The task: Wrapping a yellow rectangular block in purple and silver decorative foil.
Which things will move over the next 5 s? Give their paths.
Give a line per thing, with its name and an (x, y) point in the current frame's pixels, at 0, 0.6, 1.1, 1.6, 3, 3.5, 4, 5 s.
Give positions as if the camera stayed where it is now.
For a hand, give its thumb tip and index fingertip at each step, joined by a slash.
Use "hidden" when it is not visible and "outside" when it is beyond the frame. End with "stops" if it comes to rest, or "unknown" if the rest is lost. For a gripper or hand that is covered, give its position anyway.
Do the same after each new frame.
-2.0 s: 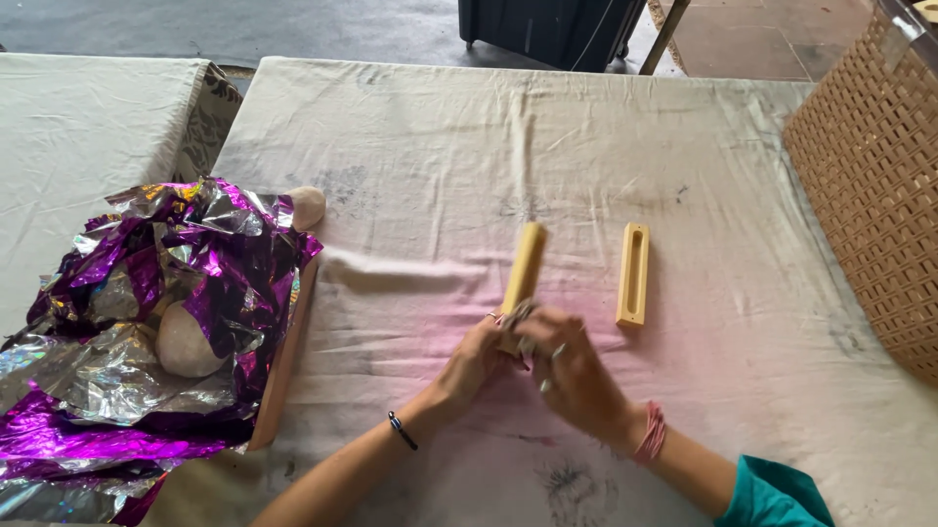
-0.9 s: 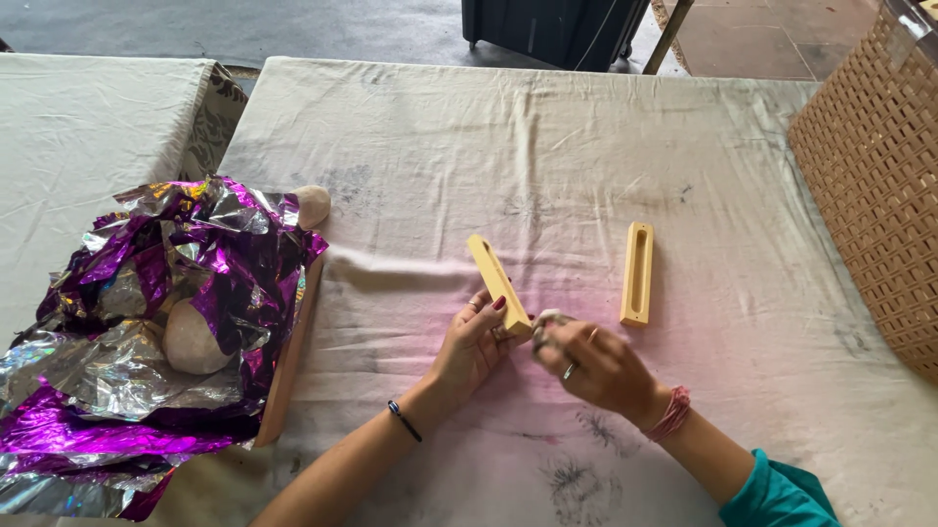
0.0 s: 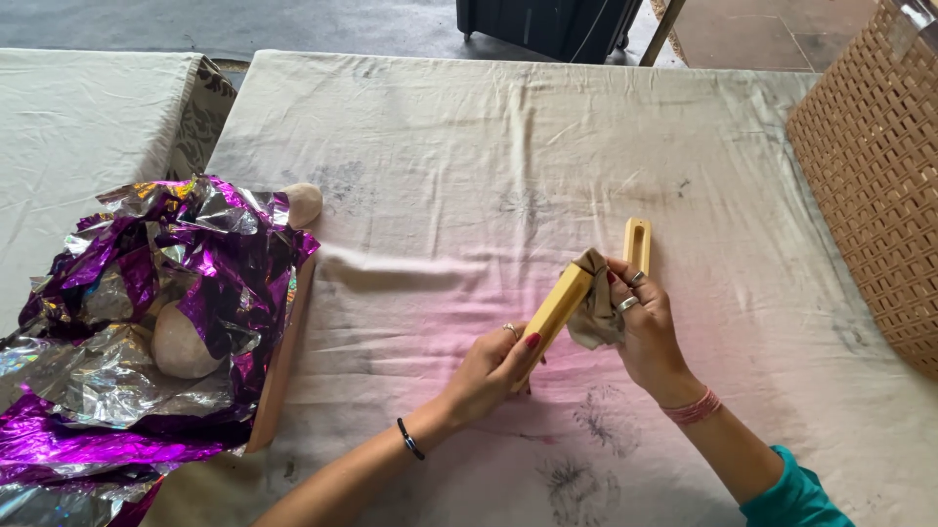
yellow grooved wooden block: (551, 318) (529, 309) (524, 336) (521, 313) (428, 270) stops
yellow grooved wooden block: (636, 263) (636, 263) (636, 263) (636, 263) (572, 308) (569, 310) stops
crumpled beige cloth: (594, 302) (568, 300) (567, 291) (577, 265) (538, 333) (538, 332) (554, 325) (589, 298)
left hand: (531, 339)/(543, 347) (521, 332)/(524, 310) (500, 319)/(526, 349) (494, 310)/(520, 335) (524, 349)/(524, 293) (522, 352)/(524, 294) (527, 354)/(525, 298) (531, 353)/(530, 305)
right hand: (613, 278)/(592, 264) (553, 331)/(567, 302) (551, 326)/(540, 307) (591, 290)/(580, 272) (540, 353)/(532, 328) (549, 340)/(542, 326) (557, 332)/(551, 318) (572, 316)/(573, 303)

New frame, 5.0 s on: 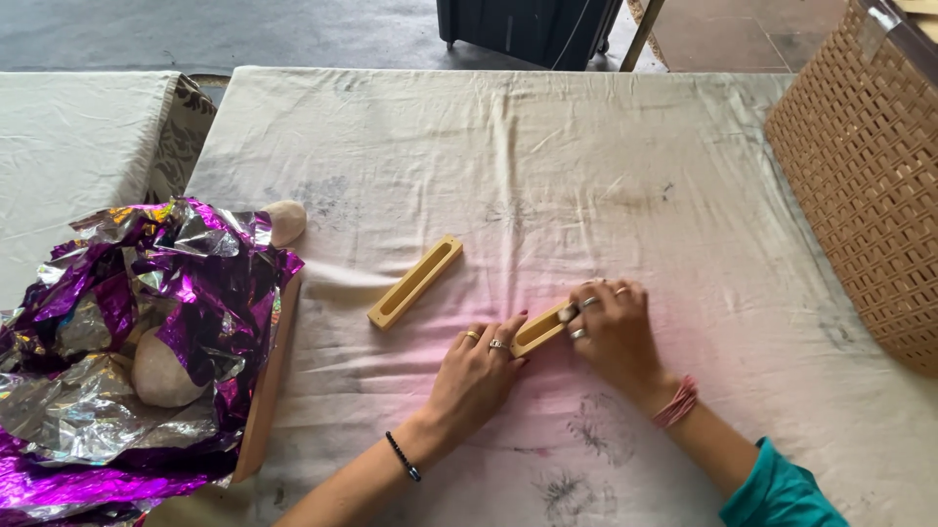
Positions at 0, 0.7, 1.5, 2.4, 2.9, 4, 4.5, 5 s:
yellow grooved wooden block: (554, 322) (562, 319) (532, 308) (530, 310) (535, 312) (538, 308) (532, 311) (531, 315)
crumpled beige cloth: (579, 305) (533, 335) (563, 286) (556, 292) (554, 293) (598, 286) (538, 302) (537, 309)
left hand: (523, 363)/(520, 315) (519, 361)/(520, 318) (510, 347)/(511, 319) (510, 352)/(514, 320) (511, 353)/(516, 322) (508, 349)/(510, 318) (521, 361)/(518, 312) (526, 365)/(513, 315)
right hand: (563, 324)/(564, 311) (540, 345)/(535, 332) (567, 314)/(553, 278) (553, 320)/(547, 291) (552, 322)/(538, 301) (597, 295)/(582, 262) (556, 319)/(544, 298) (551, 328)/(539, 302)

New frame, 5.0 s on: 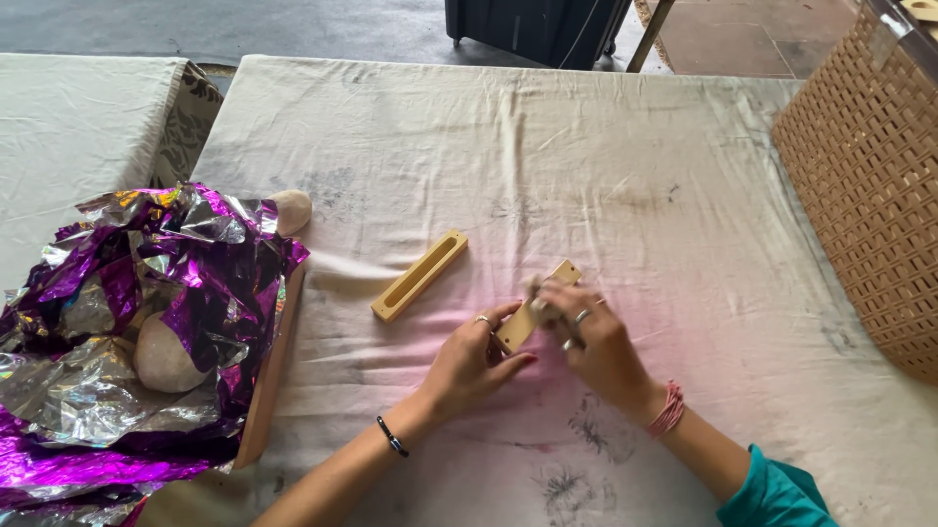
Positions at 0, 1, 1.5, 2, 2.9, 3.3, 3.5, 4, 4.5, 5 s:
yellow grooved wooden block: (536, 307) (541, 308) (537, 299) (539, 299) (543, 302) (541, 302) (536, 298) (539, 356) (509, 350) (514, 356)
crumpled beige cloth: (542, 302) (522, 316) (550, 294) (516, 316) (524, 338) (559, 313) (540, 323) (555, 301) (564, 296) (559, 312)
left hand: (529, 357)/(518, 307) (516, 354)/(517, 313) (522, 341)/(516, 300) (508, 324)/(520, 315) (508, 325)/(523, 316) (514, 330)/(523, 312) (519, 339)/(519, 306) (549, 389)/(544, 351) (517, 360)/(517, 329) (524, 360)/(509, 331)
right hand: (556, 321)/(545, 294) (548, 336)/(529, 316) (561, 315)/(560, 289) (534, 339)/(529, 318) (536, 349)/(530, 339) (557, 324)/(553, 315) (546, 333)/(543, 324) (580, 309)/(575, 292) (581, 308)/(578, 290) (582, 325)/(580, 306)

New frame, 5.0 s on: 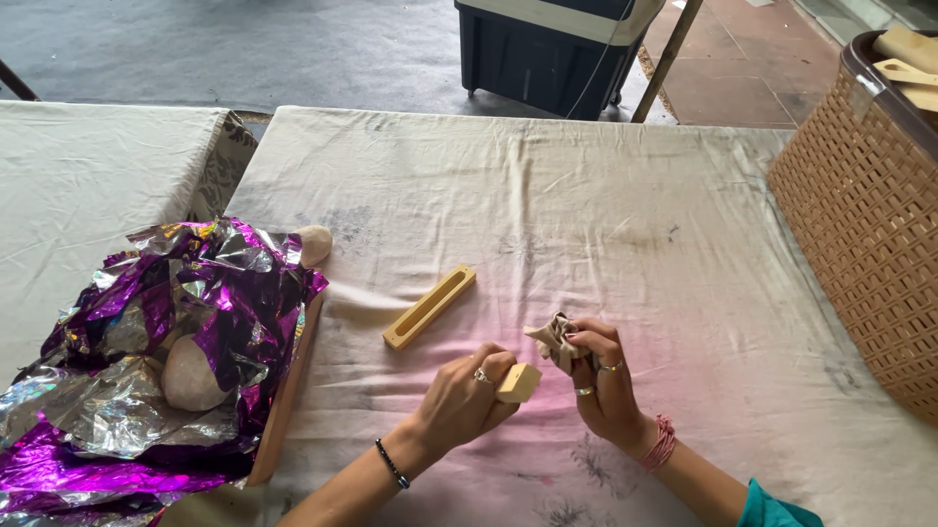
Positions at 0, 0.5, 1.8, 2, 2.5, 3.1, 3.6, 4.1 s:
yellow grooved wooden block: (516, 384) (539, 344) (532, 346) (529, 352) (526, 346) (523, 339) (503, 356) (500, 365)
crumpled beige cloth: (558, 341) (603, 330) (534, 349) (560, 324) (561, 323) (567, 321) (581, 334) (562, 358)
left hand: (526, 388)/(511, 359) (531, 374)/(514, 349) (522, 383)/(522, 337) (526, 386)/(523, 334) (517, 378)/(515, 324) (516, 367)/(506, 324) (517, 374)/(511, 336) (524, 382)/(518, 341)
right hand: (580, 353)/(578, 335) (624, 330)/(621, 314) (546, 371)/(532, 349) (564, 350)/(550, 322) (559, 349)/(551, 318) (568, 340)/(569, 308) (584, 342)/(583, 316) (565, 362)/(558, 336)

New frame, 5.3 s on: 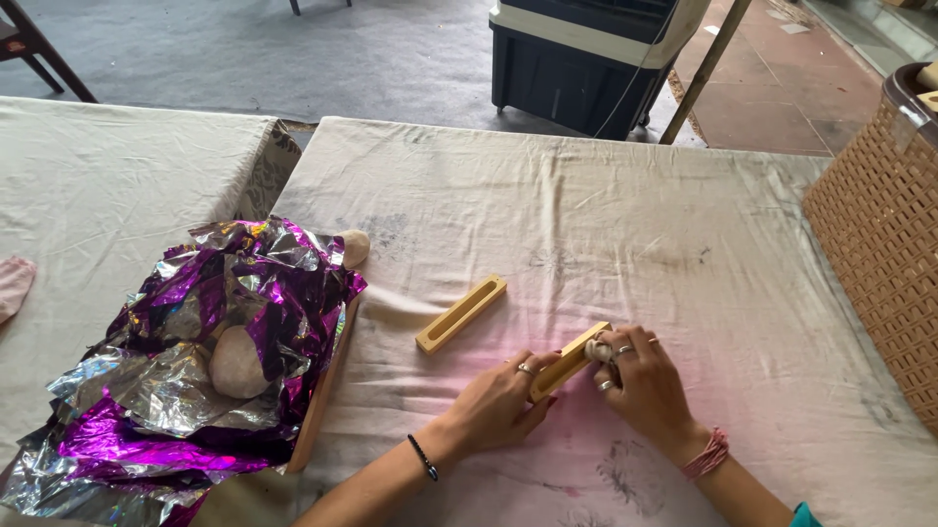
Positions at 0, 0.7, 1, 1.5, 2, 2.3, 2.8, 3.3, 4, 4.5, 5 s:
yellow grooved wooden block: (567, 362) (570, 357) (568, 358) (568, 359) (568, 357) (569, 356) (567, 355) (560, 355) (557, 350) (542, 309) (502, 297)
crumpled beige cloth: (601, 353) (560, 386) (599, 360) (593, 362) (587, 369) (591, 364) (597, 356) (577, 353) (569, 356) (713, 308) (710, 306)
left hand: (549, 399)/(552, 353) (552, 405)/(556, 352) (552, 399)/(556, 353) (551, 401)/(555, 353) (551, 402)/(556, 353) (549, 400)/(556, 354) (550, 400)/(555, 354) (547, 385)/(546, 342) (549, 375)/(552, 354) (530, 354)/(521, 325) (493, 333)/(496, 310)
right hand: (595, 370)/(594, 346) (568, 393)/(566, 371) (588, 367)/(592, 348) (583, 369)/(588, 350) (583, 374)/(586, 352) (583, 373)/(585, 352) (585, 367)/(590, 345) (580, 371)/(580, 342) (564, 383)/(568, 360) (715, 325)/(718, 297) (713, 325)/(717, 295)

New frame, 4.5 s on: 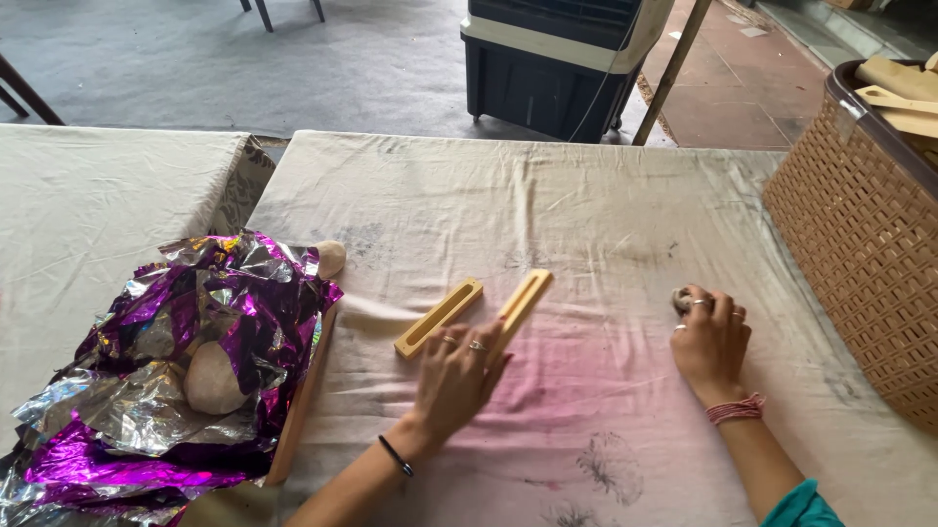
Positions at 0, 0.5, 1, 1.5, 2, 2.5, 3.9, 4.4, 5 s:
yellow grooved wooden block: (438, 318) (438, 318) (438, 318) (511, 343) (516, 341) (515, 345) (502, 356) (506, 362) (512, 377)
yellow grooved wooden block: (517, 310) (478, 301) (484, 302) (544, 349) (541, 350) (538, 337) (517, 359) (522, 366) (526, 379)
left hand: (508, 355)/(498, 327) (471, 337)/(473, 314) (479, 342)/(482, 303) (536, 396)/(530, 347) (512, 376)/(509, 332) (507, 360)/(502, 333) (511, 359)/(514, 343) (515, 359)/(516, 332) (509, 358)/(516, 331)
right hand: (686, 319)/(688, 291) (684, 318)/(686, 289) (648, 318)/(673, 266) (569, 368)/(548, 328) (526, 408)/(529, 359) (556, 378)/(554, 370) (527, 400)/(531, 368) (525, 406)/(518, 384) (523, 416)/(517, 390)

